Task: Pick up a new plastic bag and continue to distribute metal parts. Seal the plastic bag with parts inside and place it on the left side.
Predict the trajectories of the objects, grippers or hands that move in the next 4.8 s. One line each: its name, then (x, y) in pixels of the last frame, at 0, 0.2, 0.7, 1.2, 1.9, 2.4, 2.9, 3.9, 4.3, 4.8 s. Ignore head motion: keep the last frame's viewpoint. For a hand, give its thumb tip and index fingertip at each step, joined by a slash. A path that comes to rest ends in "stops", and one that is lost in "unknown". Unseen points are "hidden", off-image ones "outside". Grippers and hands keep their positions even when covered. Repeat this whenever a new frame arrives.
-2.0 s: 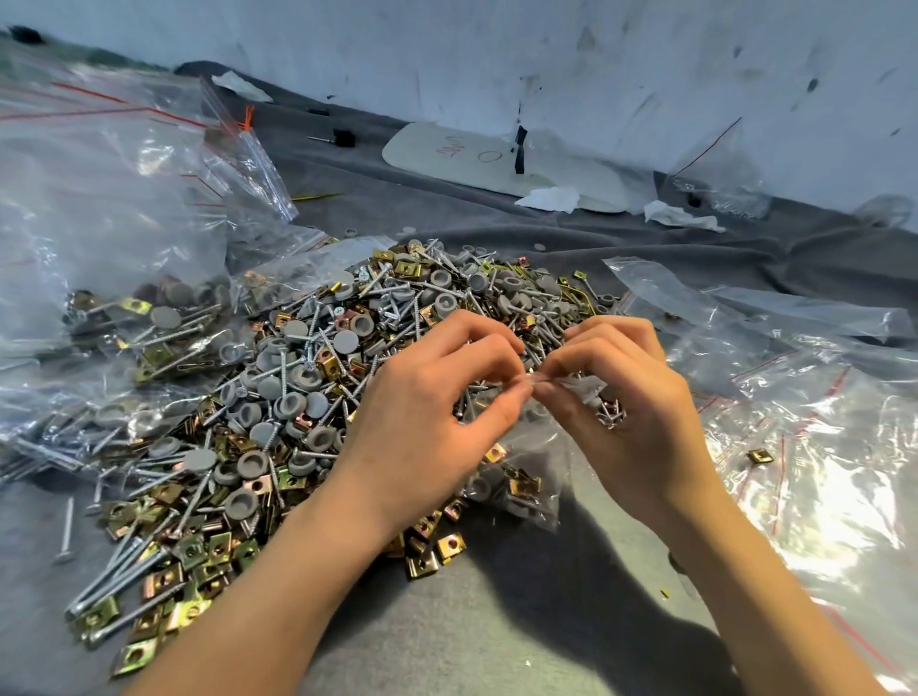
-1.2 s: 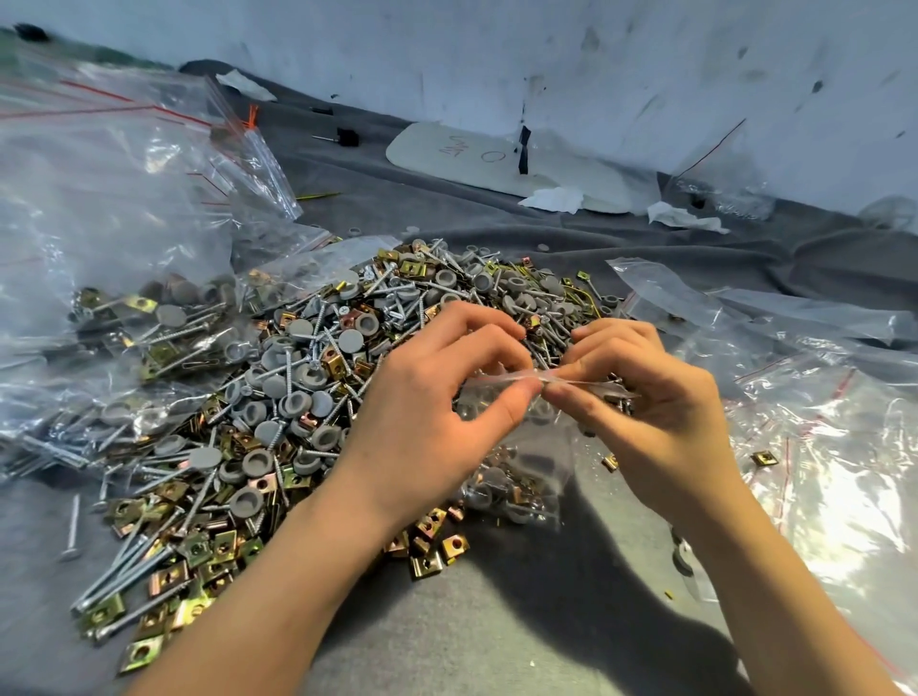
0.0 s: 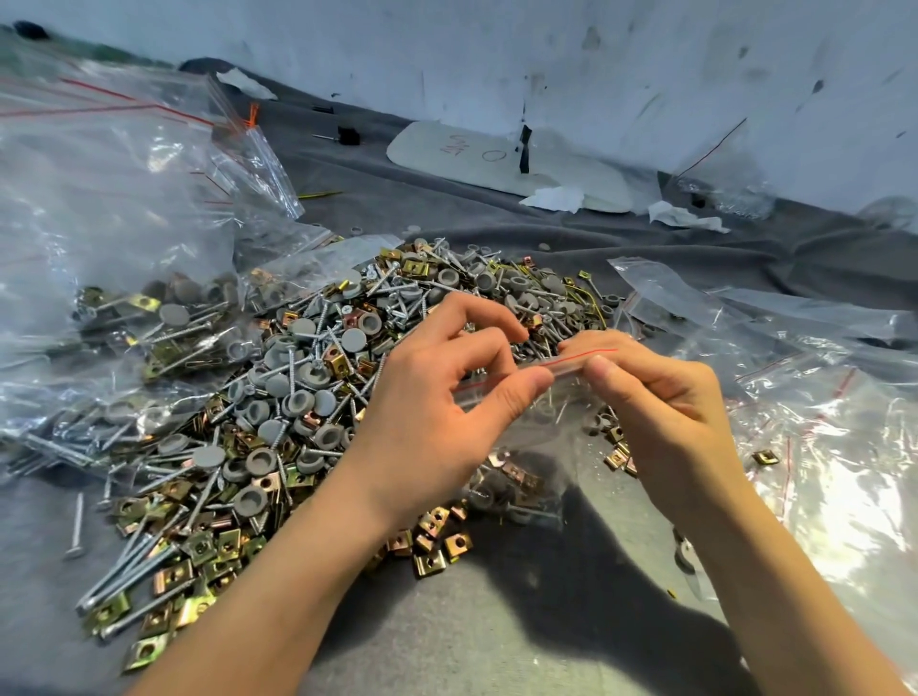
clear zip bag of metal parts: (525, 451) (529, 446) (522, 414) (81, 273) (67, 281) stops
clear zip bag with red stripe: hidden hidden hidden hidden (724, 453) (727, 473) (738, 495) (607, 492) (600, 504) (481, 355)
left hand: (544, 366)/(509, 402) (539, 360)/(507, 403) (559, 377)/(532, 363) outside/(44, 160) (512, 363)/(527, 288) (514, 405)/(557, 354) (536, 427)/(576, 379) (550, 403)/(546, 414) (570, 447)/(542, 454) (396, 280)/(432, 318)
right hand: (586, 362)/(546, 362) (587, 356)/(553, 356) (611, 308)/(567, 322) (636, 288)/(595, 297) (658, 450)/(661, 421) (683, 480)/(674, 422) (692, 474)/(706, 453) (534, 413)/(554, 431) (577, 399)/(572, 441) (534, 415)/(541, 428)

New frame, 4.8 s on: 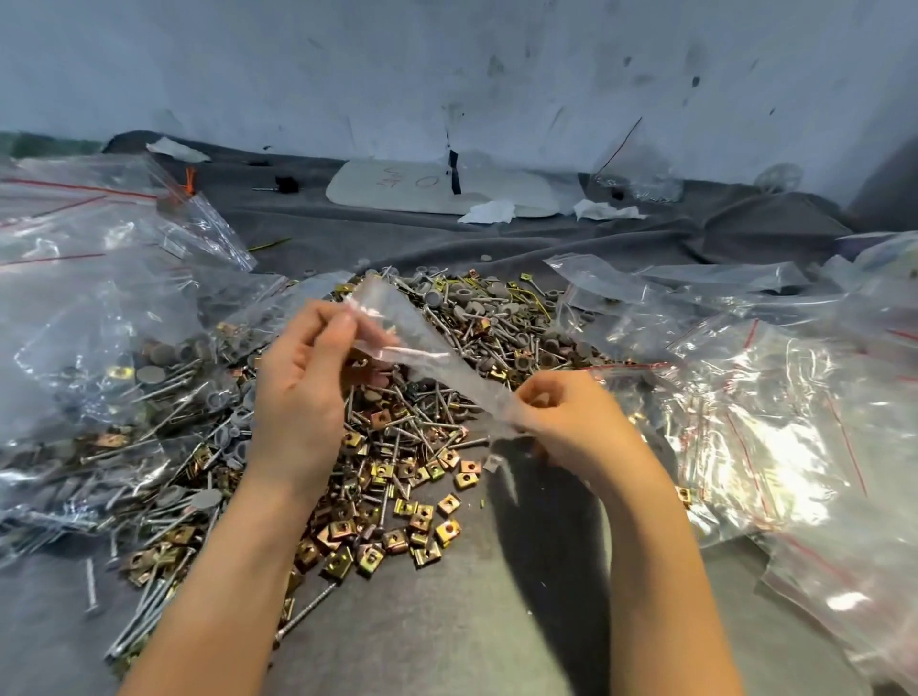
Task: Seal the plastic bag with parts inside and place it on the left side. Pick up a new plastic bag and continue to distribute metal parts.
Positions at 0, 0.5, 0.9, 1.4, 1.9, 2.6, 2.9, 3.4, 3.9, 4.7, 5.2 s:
clear zip bag with red stripe: (435, 362) (462, 455) (499, 482) (476, 456) (474, 450) (471, 452) (473, 447) (475, 450) (474, 452) (496, 462) (459, 408)
silver nail: hidden hidden hidden hidden hidden hidden (554, 369) hidden hidden (487, 370) hidden
left hand: (351, 312)/(386, 338) (397, 398)/(401, 426) (442, 422)/(440, 442) (417, 411)/(424, 431) (413, 405)/(421, 427) (414, 403)/(422, 426) (414, 402)/(421, 425) (412, 398)/(417, 424) (420, 398)/(424, 425) (446, 401)/(444, 421) (397, 368)/(412, 385)
right hand: (496, 407)/(503, 417) (531, 387)/(534, 383) (507, 356)/(512, 351) (524, 377)/(516, 383) (527, 415)/(522, 410) (530, 394)/(537, 406) (568, 356)/(567, 353) (521, 374)/(528, 382) (520, 387)/(527, 405) (499, 342)/(503, 339) (576, 424)/(566, 417)

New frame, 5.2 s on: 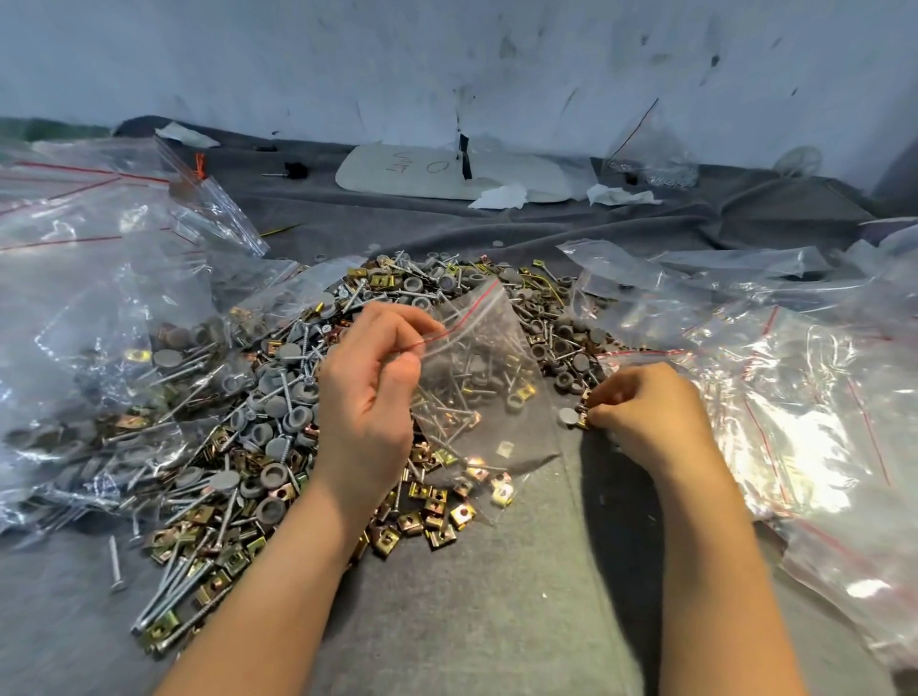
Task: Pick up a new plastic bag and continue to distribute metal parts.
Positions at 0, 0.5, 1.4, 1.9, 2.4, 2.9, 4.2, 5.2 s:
clear zip bag with red stripe: (478, 390) (491, 377) (473, 364) (427, 380) (422, 379) (435, 376) (432, 361) (465, 376)
left hand: (414, 350)/(429, 368) (425, 354)/(439, 367) (417, 341)/(434, 345) (365, 331)/(388, 329) (362, 331)/(387, 328) (396, 335)/(418, 335) (370, 319)/(390, 303) (412, 346)/(438, 327)
right hand: (590, 410)/(581, 403) (575, 386)/(569, 370) (544, 316)/(537, 310) (469, 412)/(456, 414) (455, 436)/(450, 424) (495, 358)/(498, 359) (497, 402)/(481, 402) (520, 277)/(522, 259)

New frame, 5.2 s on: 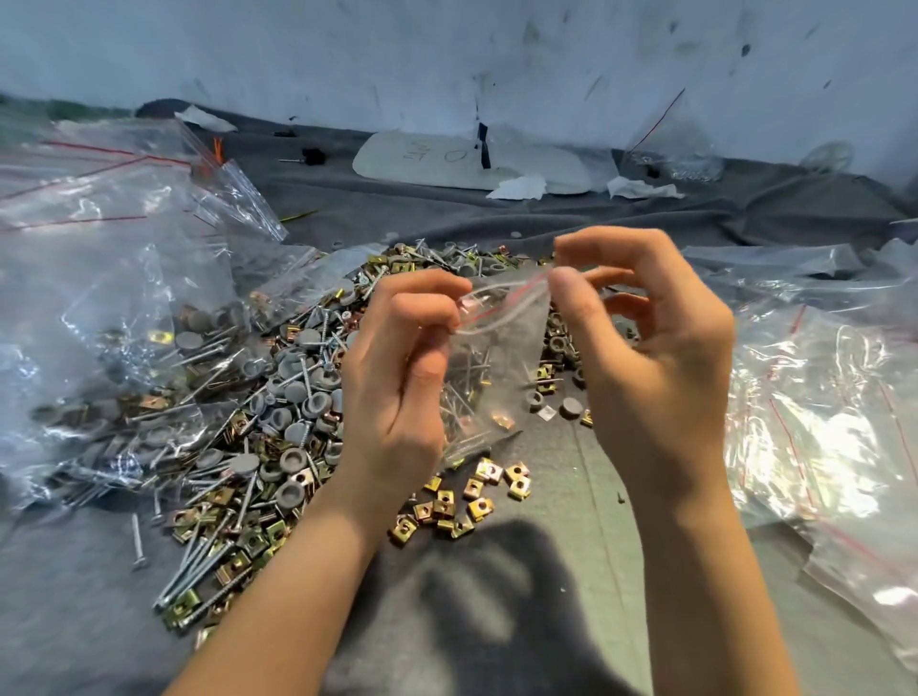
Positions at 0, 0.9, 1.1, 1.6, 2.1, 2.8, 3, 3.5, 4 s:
clear zip bag with red stripe: (491, 366) (426, 319) (465, 328) (505, 341) (464, 337) (518, 346) (513, 340) (495, 340) (536, 368)
silver nail: hidden (471, 451) (516, 357) hidden hidden hidden hidden hidden hidden
brass square clip: hidden hidden (591, 417) (591, 417) (591, 417) (591, 417) (591, 417) (570, 372) (549, 328)
left hand: (437, 334)/(464, 316) (354, 295)/(371, 282) (428, 319)/(447, 303) (471, 338)/(491, 332) (416, 313)/(444, 295) (484, 347)/(504, 342) (473, 342)/(495, 328) (456, 333)/(477, 321) (509, 358)/(528, 356)
right hand: (552, 266)/(554, 248) (485, 442)/(480, 438) (543, 349)/(529, 342) (579, 283)/(563, 258) (491, 419)/(490, 411) (576, 287)/(582, 273) (604, 352)/(597, 345) (571, 407)/(577, 400) (552, 323)/(554, 308)

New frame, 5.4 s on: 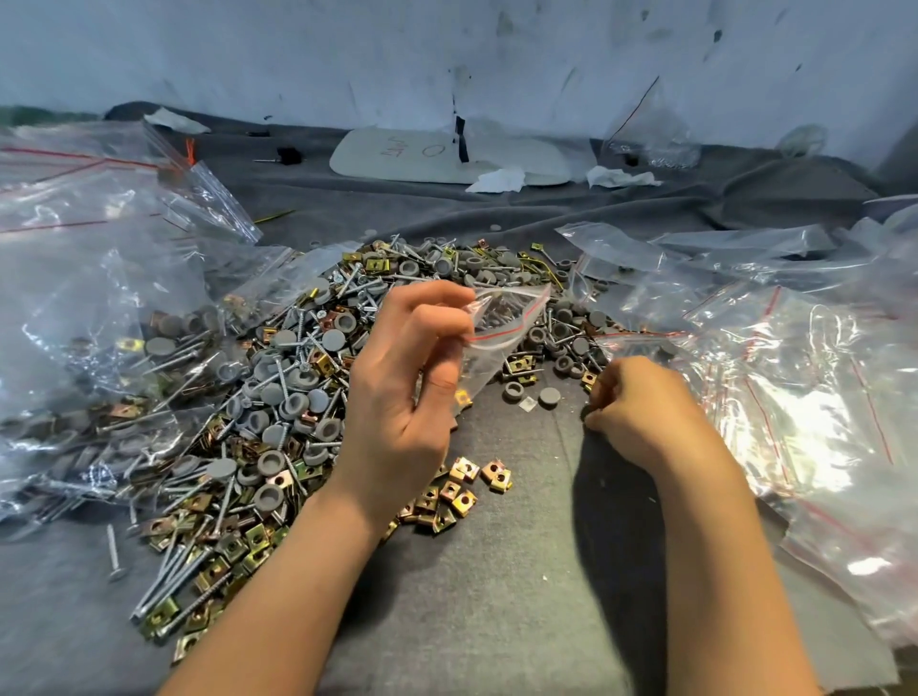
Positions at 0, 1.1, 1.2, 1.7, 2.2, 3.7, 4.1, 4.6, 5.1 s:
clear zip bag with red stripe: (495, 342) (494, 347) (496, 348) (497, 346) (499, 344) (491, 324) (531, 353) (510, 332) (492, 322)
brass square clip: hidden hidden hidden (589, 395) (594, 370) hidden hidden hidden hidden
brass square clip: hidden hidden hidden hidden hidden (595, 347) (563, 299) hidden hidden
left hand: (453, 340)/(478, 329) (459, 343)/(481, 331) (459, 343)/(481, 334) (457, 343)/(479, 333) (476, 347)/(485, 308) (484, 346)/(486, 330) (527, 366)/(519, 362) (507, 360)/(526, 347) (504, 353)/(517, 323)
right hand: (599, 414)/(596, 411) (635, 301)/(633, 278) (607, 350)/(596, 333) (602, 389)/(588, 373) (591, 374)/(592, 365) (605, 343)/(587, 349) (569, 291)/(577, 298) (561, 309)/(564, 315) (517, 371)/(526, 342)

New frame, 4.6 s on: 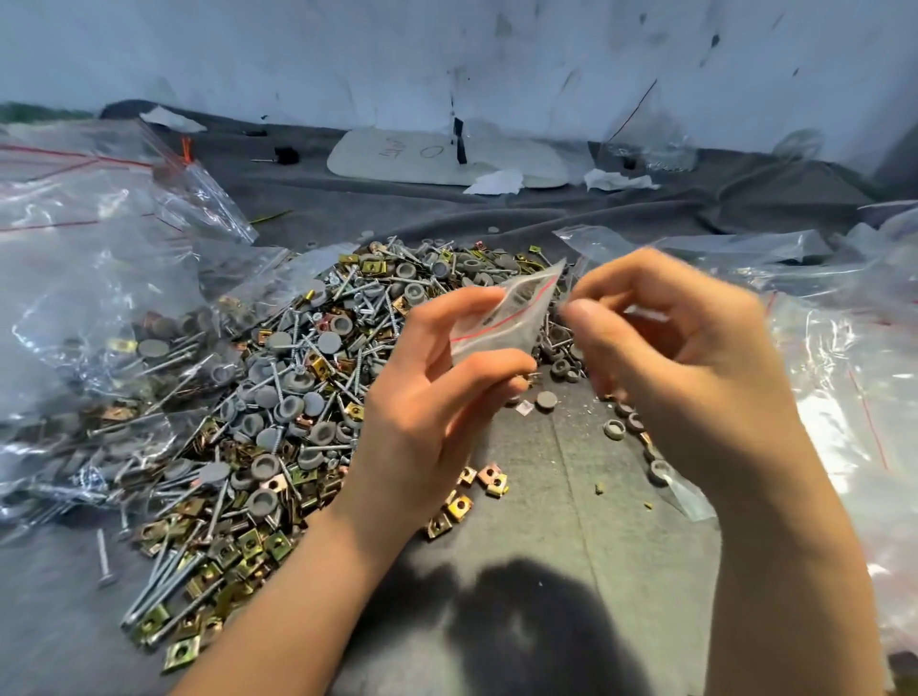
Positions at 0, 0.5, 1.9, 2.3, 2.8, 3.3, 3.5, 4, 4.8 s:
clear zip bag with red stripe: (508, 336) (490, 327) (497, 360) (514, 371) (467, 347) (498, 357) (511, 371) (481, 355) (507, 368)
brass square clip: hidden hidden (595, 359) (526, 316) hidden hidden hidden hidden hidden
gray plastic cap: (546, 400) (546, 400) (546, 400) (546, 400) (545, 399) (581, 281) hidden hidden hidden
left hand: (505, 364)/(523, 351) (502, 358)/(514, 327) (476, 344)/(477, 323) (497, 355)/(504, 343) (432, 313)/(437, 296) (474, 343)/(477, 324) (489, 357)/(500, 339) (441, 323)/(451, 310) (478, 347)/(484, 330)
right hand: (560, 314)/(562, 320) (515, 376)/(524, 347) (601, 366)/(586, 348) (533, 304)/(540, 289) (545, 391)/(538, 372) (564, 288)/(597, 267) (537, 292)/(547, 267) (547, 379)/(537, 351) (544, 269)/(536, 267)

